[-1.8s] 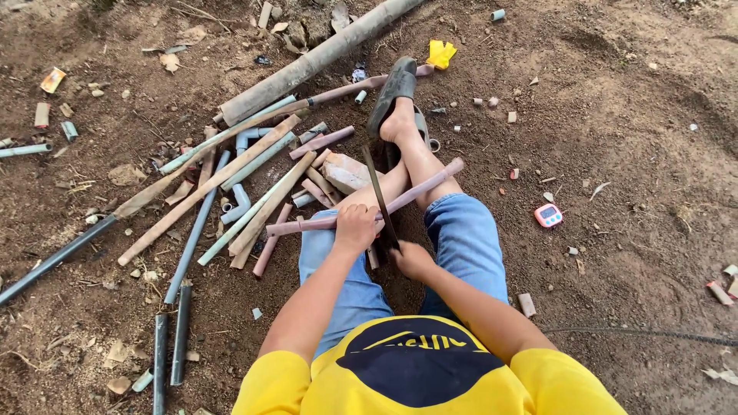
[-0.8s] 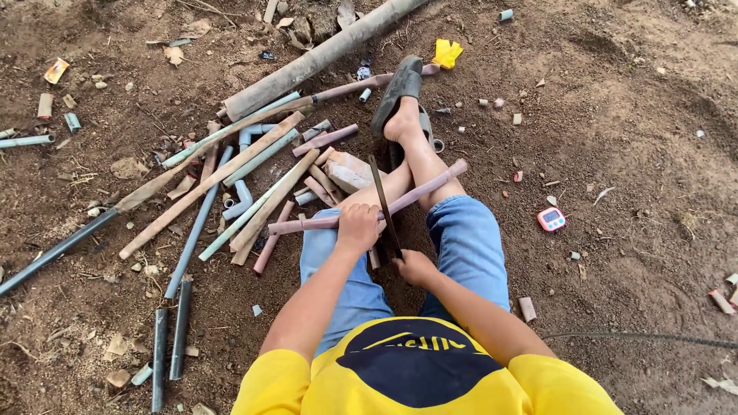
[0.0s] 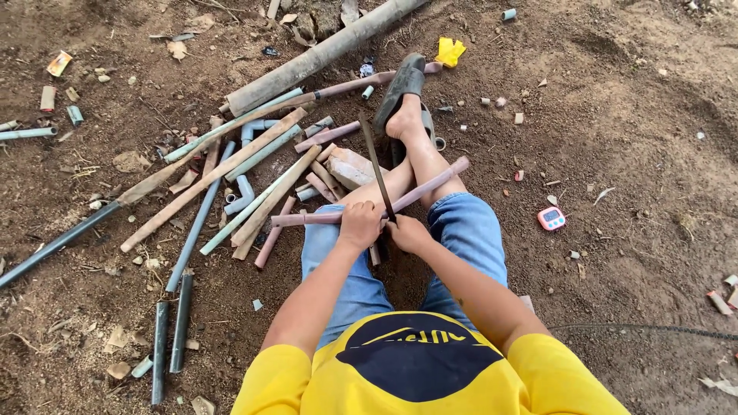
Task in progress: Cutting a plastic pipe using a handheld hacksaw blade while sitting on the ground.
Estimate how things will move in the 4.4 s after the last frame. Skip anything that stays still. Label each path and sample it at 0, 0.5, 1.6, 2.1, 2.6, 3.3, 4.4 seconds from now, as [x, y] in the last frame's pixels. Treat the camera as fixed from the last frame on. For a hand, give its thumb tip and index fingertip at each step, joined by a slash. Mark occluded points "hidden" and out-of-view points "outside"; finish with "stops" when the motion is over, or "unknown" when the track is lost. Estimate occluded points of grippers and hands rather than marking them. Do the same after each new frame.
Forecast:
dark hacksaw blade: [377, 169] [387, 199] [383, 195] [388, 201] stops
right hand: [388, 223]/[392, 228] [398, 245]/[398, 247] [399, 237]/[399, 243] [400, 255]/[400, 262] [400, 256]/[400, 262] [404, 250]/[401, 262] [404, 246]/[403, 257]

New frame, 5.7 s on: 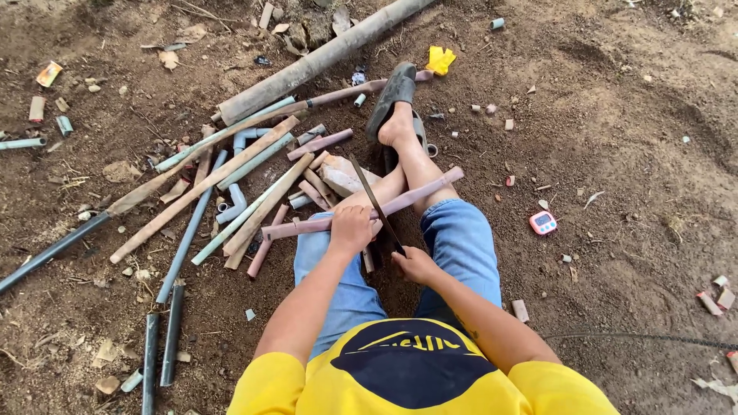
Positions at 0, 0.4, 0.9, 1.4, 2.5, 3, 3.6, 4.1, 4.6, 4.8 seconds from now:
dark hacksaw blade: [375, 203] [373, 193] [376, 200] [373, 199] [381, 213] [377, 209] [366, 184] [384, 190] [383, 196] [366, 186]
right hand: [394, 253]/[396, 268] [398, 237]/[401, 236] [400, 243]/[398, 247] [395, 241]/[391, 254] [404, 257]/[402, 261] [401, 254]/[398, 268] [388, 224]/[387, 239] [404, 237]/[399, 251] [401, 248]/[399, 260] [386, 231]/[388, 242]

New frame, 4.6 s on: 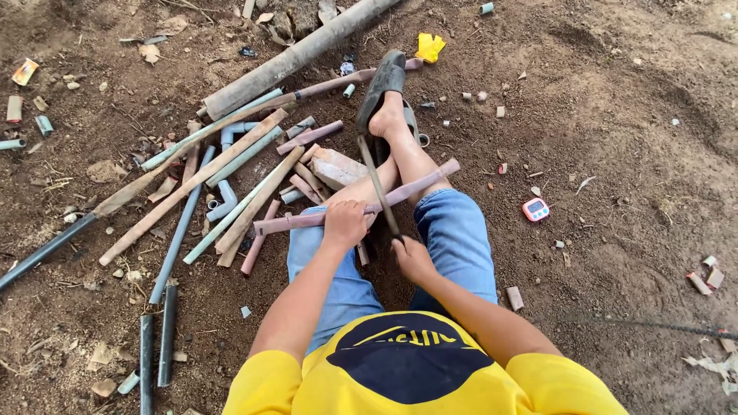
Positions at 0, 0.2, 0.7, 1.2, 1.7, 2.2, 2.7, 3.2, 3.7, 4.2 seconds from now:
dark hacksaw blade: [377, 188] [359, 178] [363, 174] [376, 173] [374, 200] [368, 193] [363, 182] [363, 181] [378, 187] [375, 204]
right hand: [396, 240]/[393, 252] [380, 223]/[382, 234] [381, 220]/[385, 236] [389, 224]/[388, 240] [394, 249]/[394, 263] [387, 241]/[386, 256] [379, 229]/[380, 242] [385, 225]/[383, 238] [394, 238]/[394, 255] [397, 252]/[394, 265]

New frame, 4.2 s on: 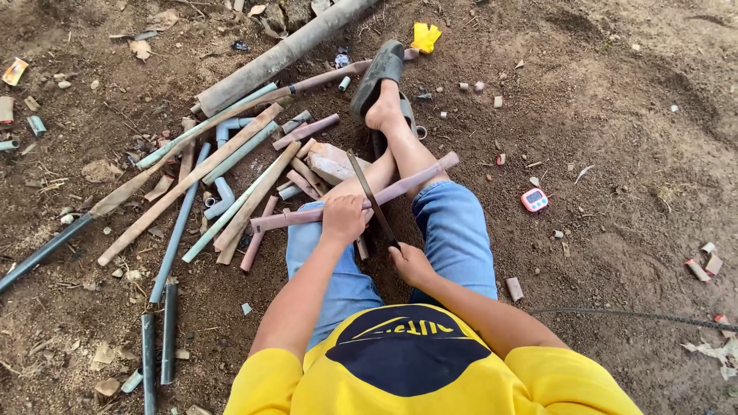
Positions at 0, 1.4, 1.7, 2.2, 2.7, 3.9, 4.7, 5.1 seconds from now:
dark hacksaw blade: [371, 198] [361, 171] [370, 196] [364, 186] [360, 176] [361, 178] [364, 175] [368, 187]
right hand: [395, 246]/[392, 260] [383, 216]/[382, 231] [393, 245]/[391, 261] [382, 235]/[385, 251] [378, 224]/[380, 240] [378, 231]/[381, 244] [380, 217]/[380, 234] [388, 239]/[390, 252]

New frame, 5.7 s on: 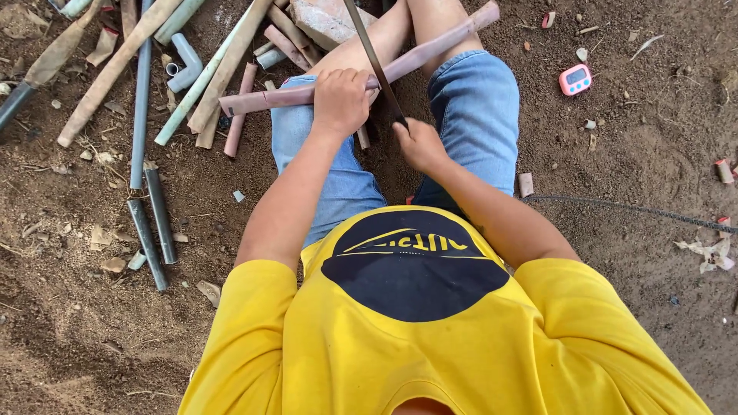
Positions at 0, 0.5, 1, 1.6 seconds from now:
dark hacksaw blade: [372, 58] [371, 70] [370, 78] [371, 71]
right hand: [398, 127]/[402, 140] [397, 137]/[394, 155] stops

